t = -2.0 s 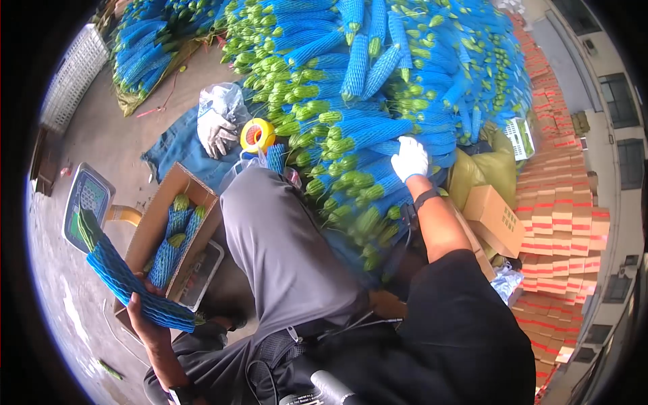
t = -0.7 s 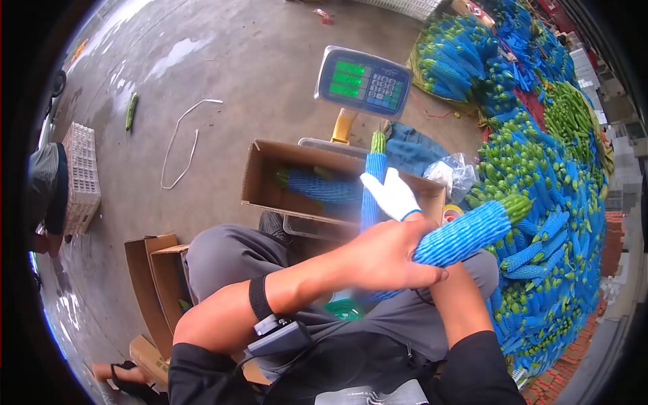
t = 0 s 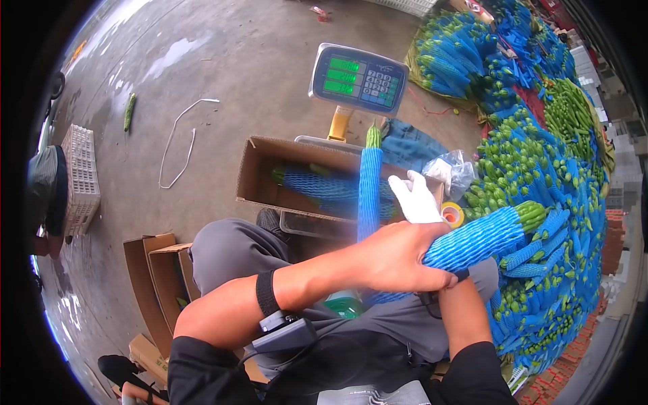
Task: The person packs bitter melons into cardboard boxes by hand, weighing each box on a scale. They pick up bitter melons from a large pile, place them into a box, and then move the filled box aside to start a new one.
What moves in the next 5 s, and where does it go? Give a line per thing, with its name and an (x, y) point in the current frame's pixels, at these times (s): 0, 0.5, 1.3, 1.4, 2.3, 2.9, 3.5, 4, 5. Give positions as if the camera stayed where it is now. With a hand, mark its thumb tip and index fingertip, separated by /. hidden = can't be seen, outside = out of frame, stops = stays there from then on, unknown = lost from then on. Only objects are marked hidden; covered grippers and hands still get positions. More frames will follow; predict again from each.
dark green bitter melon in blue foam net: (461, 248) (397, 172) (423, 199) (417, 202) (421, 203) (412, 144) (257, 104) (237, 116) (302, 126)
bitter melon in blue foam net: (370, 190) (376, 206) (363, 215) (362, 217) (364, 214) (361, 163) (296, 150) (291, 140) (313, 163)
plump bitter melon in blue foam net: hidden hidden hidden hidden (489, 311) (515, 287) (338, 191) (332, 200) (340, 211)
left hand: (448, 283)/(446, 250) (410, 201)/(401, 192) (426, 215)/(422, 195) (418, 214)/(416, 196) (419, 212)/(420, 203) (416, 166)/(417, 142) (238, 115)/(293, 89) (212, 93)/(272, 72) (298, 154)/(334, 106)
right hand: (394, 186)/(408, 173) (395, 199)/(393, 188) (493, 266)/(499, 264) (491, 266)/(495, 263) (483, 317)/(492, 306) (514, 289)/(532, 281) (346, 207)/(346, 182) (326, 210)/(320, 195) (367, 208)/(366, 185)

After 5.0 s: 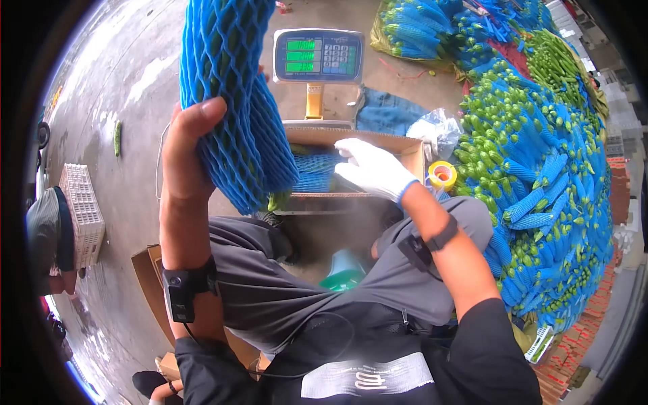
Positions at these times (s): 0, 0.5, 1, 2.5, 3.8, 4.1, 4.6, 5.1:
dark green bitter melon in blue foam net: (223, 86) (206, 88) (229, 82) (340, 160) (315, 167) (324, 180) (340, 184) (389, 172)
bitter melon in blue foam net: (268, 132) (252, 141) (250, 122) (319, 177) (303, 186) (309, 197) (323, 206) (356, 204)
plump bitter melon in blue foam net: (314, 180) (314, 181) (329, 181) hidden hidden hidden hidden hidden
left hand: (210, 105)/(260, 66) (186, 89)/(230, 65) (254, 83)/(298, 65) (400, 208)/(388, 190) (364, 213)/(362, 192) (375, 222)/(372, 203) (412, 238)/(395, 199) (458, 239)/(439, 203)
right hand: (340, 172)/(337, 150) (315, 188)/(331, 182) (343, 194)/(350, 190) (447, 329)/(445, 329) (440, 333)/(433, 335) (449, 329)/(452, 332) (485, 292)/(489, 291) (488, 300)/(492, 297)

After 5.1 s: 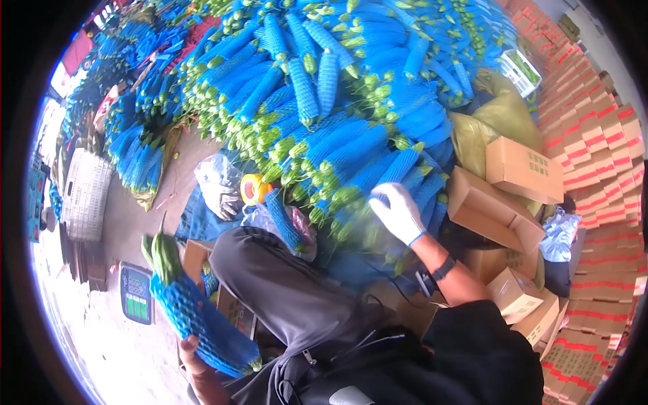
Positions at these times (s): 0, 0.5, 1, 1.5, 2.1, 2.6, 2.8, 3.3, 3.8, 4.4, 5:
dark green bitter melon in blue foam net: (187, 314) (197, 278) (146, 366) (150, 368) (216, 317) (230, 323) (231, 335) stops
bitter melon in blue foam net: (218, 329) (240, 291) (164, 359) (182, 369) (205, 303) (222, 324) stops
plump bitter melon in blue foam net: hidden hidden (193, 336) (200, 336) (190, 238) (318, 207) (340, 210) (339, 217) (343, 214) (358, 228) (343, 227)
left hand: (191, 339)/(195, 304) (163, 338)/(138, 273) (136, 381)/(120, 380) (145, 385)/(123, 387) (206, 342)/(185, 319) (225, 346)/(210, 326) (217, 339)/(191, 317) (227, 342)/(204, 319) (228, 340)/(209, 315) (189, 336)/(190, 331) (224, 335)/(216, 326)
right hand: (375, 203)/(377, 193) (234, 314)/(202, 273) (189, 307)/(181, 302) (210, 319)/(200, 313) (232, 203)/(211, 185) (352, 208)/(342, 183) (367, 215)/(360, 192) (362, 221)/(357, 200) (367, 223)/(361, 205) (372, 234)/(365, 218) (358, 244)/(357, 222)

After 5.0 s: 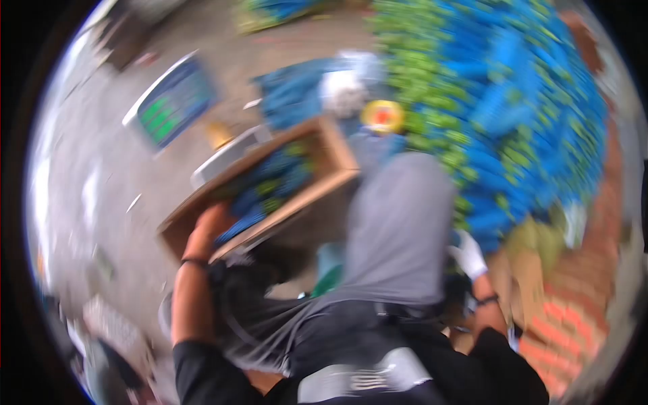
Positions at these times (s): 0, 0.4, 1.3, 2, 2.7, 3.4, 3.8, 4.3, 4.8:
dark green bitter melon in blue foam net: (241, 223) (241, 223) (241, 223) (241, 223) (249, 219) (164, 189) (154, 218) (244, 263) (171, 245)
bitter melon in blue foam net: (238, 206) (233, 207) (239, 192) (234, 196) (238, 212) stops
plump bitter melon in blue foam net: (458, 231) (454, 224) (475, 214) (475, 213) (475, 200) (371, 171) (338, 188) (306, 247) (207, 222)
left hand: (236, 218)/(231, 201) (229, 219)/(227, 197) (256, 212)/(249, 185) (238, 212)/(228, 182) (243, 236)/(236, 221) (154, 230)/(160, 194) (130, 229)/(162, 186) (237, 273)/(276, 255) (140, 241)/(176, 207)
right hand: (448, 249)/(456, 233) (455, 260)/(456, 247) (474, 243)/(468, 233) (474, 242)/(467, 239) (479, 229)/(472, 226) (461, 209)/(458, 145) (376, 234)/(384, 176) (374, 313)/(369, 270) (485, 238)/(487, 221)

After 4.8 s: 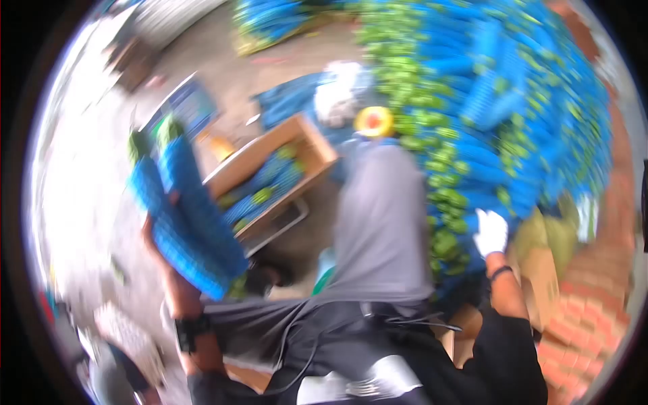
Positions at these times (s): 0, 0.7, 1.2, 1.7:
dark green bitter melon in blue foam net: (170, 228) (113, 272) (111, 278) (107, 276)
plump bitter melon in blue foam net: (200, 208) (126, 238) (122, 250) (118, 245)
slender bitter melon in blue foam net: (484, 218) (504, 35) (235, 194) (145, 258)
left hand: (143, 216)/(175, 191) (92, 271)/(100, 233) (99, 274)/(107, 239) (95, 276)/(101, 241)
right hand: (480, 229)/(480, 212) outside (221, 203)/(238, 193) (159, 270)/(152, 236)

